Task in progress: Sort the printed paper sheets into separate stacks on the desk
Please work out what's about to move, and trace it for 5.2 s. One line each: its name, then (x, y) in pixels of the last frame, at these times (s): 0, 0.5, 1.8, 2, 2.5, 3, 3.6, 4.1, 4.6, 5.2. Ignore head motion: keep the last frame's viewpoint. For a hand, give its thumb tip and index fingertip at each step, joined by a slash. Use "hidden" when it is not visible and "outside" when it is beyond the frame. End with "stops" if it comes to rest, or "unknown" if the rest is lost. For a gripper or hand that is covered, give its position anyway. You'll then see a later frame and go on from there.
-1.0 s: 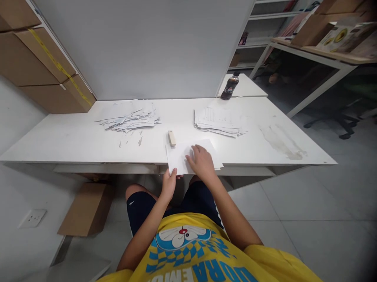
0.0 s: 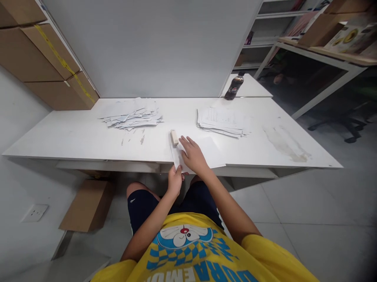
plain white paper sheets: (203, 154) (204, 157) (280, 102) (222, 110) (218, 121) stops
white sheets with faint print: hidden hidden hidden hidden hidden (116, 119) (122, 113) (116, 124) (115, 126) (112, 138)
left hand: (183, 162)/(183, 167) (185, 164)/(184, 171) (145, 141)/(144, 134) (146, 142)/(145, 137) (146, 144)/(146, 138) (148, 146)/(147, 140) (147, 145)/(147, 139) (146, 146)/(147, 140) (147, 146)/(146, 141) (146, 145)/(145, 136)
right hand: (183, 151)/(178, 140) (179, 155)/(171, 144) (243, 126)/(233, 122) (213, 124)/(207, 124) (133, 116)/(132, 115) (129, 121)/(128, 121) (141, 113)/(138, 113) (123, 124)/(122, 123) (120, 128)/(121, 127) (125, 141)/(126, 143)

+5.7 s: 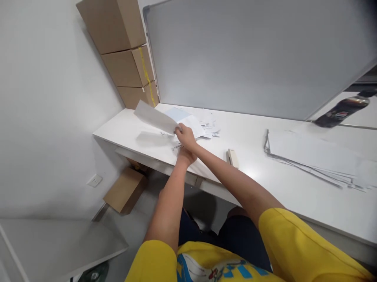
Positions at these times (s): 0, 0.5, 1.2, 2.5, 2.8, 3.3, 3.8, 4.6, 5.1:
white sheets with faint print: (156, 118) (230, 158) (253, 204) (251, 209) (251, 208) (254, 202) (280, 162) (268, 187) (267, 184)
right hand: (177, 128)/(174, 130) (264, 177)/(260, 166) (292, 214)/(297, 206) (279, 221)/(274, 213) (284, 217)/(277, 215) (281, 218)/(279, 209) (313, 180)/(312, 169) (299, 205)/(297, 194) (300, 201)/(294, 189)

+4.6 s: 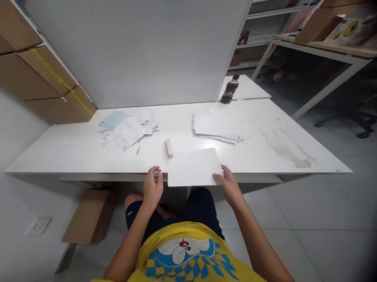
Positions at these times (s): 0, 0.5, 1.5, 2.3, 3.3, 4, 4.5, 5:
white sheets with faint print: (194, 168) (193, 166) (214, 127) stops
white sheets with printed diagrams: (125, 133) (125, 133) (122, 133) (172, 157) (191, 176) (189, 171) (196, 165) (192, 167)
left hand: (160, 172)/(160, 167) (166, 163)/(175, 153) (132, 138)/(128, 131) (160, 176)/(156, 157) (173, 182)/(173, 183) (174, 171)/(173, 176) (175, 171)/(172, 177) (173, 173)/(170, 179)
right hand: (213, 173)/(213, 165) (213, 170)/(211, 162) (225, 139)/(228, 127) (191, 161)/(187, 159) (207, 180)/(205, 176) (186, 160)/(176, 154) (178, 156)/(169, 156) (176, 159)/(167, 157)

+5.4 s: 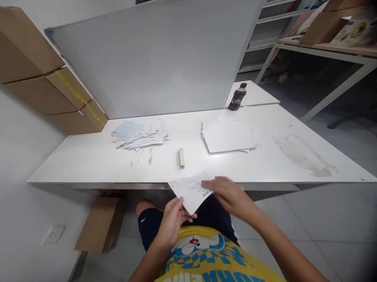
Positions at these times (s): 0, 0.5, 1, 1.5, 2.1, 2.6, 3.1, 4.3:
white sheets with printed diagrams: (194, 190) (230, 133) (224, 138) stops
light blue paper sheets: (127, 130) (127, 130) (127, 130) (124, 137) (151, 156) (187, 196) (192, 201) (195, 205)
left hand: (182, 197)/(186, 200) (142, 153)/(136, 149) (142, 157)/(136, 152) (142, 157)/(136, 153) (139, 157)/(136, 152) (154, 197)/(158, 190) (168, 199)/(167, 196) (166, 192)/(166, 195)
right hand: (216, 192)/(203, 184) (225, 146)/(221, 144) (142, 144)/(140, 139) (133, 143)/(134, 144) (168, 163)/(166, 164) (208, 190)/(209, 186) (210, 195)/(207, 188) (216, 199)/(211, 192)

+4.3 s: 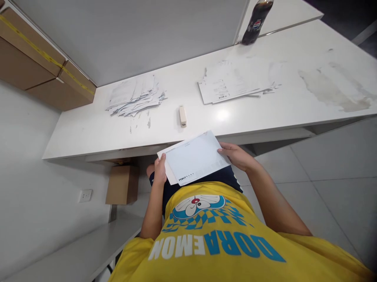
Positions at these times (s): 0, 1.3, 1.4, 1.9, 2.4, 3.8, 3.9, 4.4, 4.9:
light blue paper sheets: (194, 158) (194, 161) (195, 158) (197, 147) (204, 134) (202, 141) (204, 140) (267, 52) (228, 85)
left hand: (165, 152)/(166, 155) (166, 151)/(166, 149) (165, 153)/(166, 150) (177, 149)/(157, 139) (184, 148)/(171, 139) (179, 157)/(181, 153) (183, 158)/(187, 156) (146, 116)/(138, 113) (149, 119)/(140, 116)
right hand: (216, 150)/(211, 145) (212, 155)/(210, 145) (213, 153)/(211, 145) (217, 143)/(212, 132) (227, 131)/(229, 119) (200, 159)/(190, 148) (209, 157)/(195, 149) (253, 89)/(245, 83) (177, 101)/(178, 85)

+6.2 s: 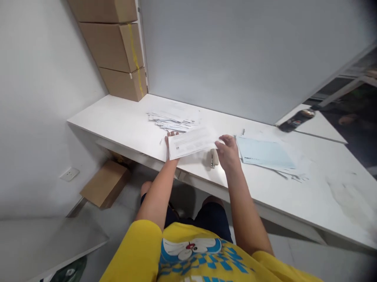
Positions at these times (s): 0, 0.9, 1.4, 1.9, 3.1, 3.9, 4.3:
white sheets with text and QR code: (192, 143) (231, 179) (223, 186) (219, 186) (217, 188) (221, 182) (241, 176)
right hand: (216, 141)/(221, 138) (262, 197)/(261, 200) (252, 209)/(251, 212) (247, 205)/(245, 209) (247, 207)/(243, 205) (244, 199)/(244, 190) (260, 190)/(260, 187)

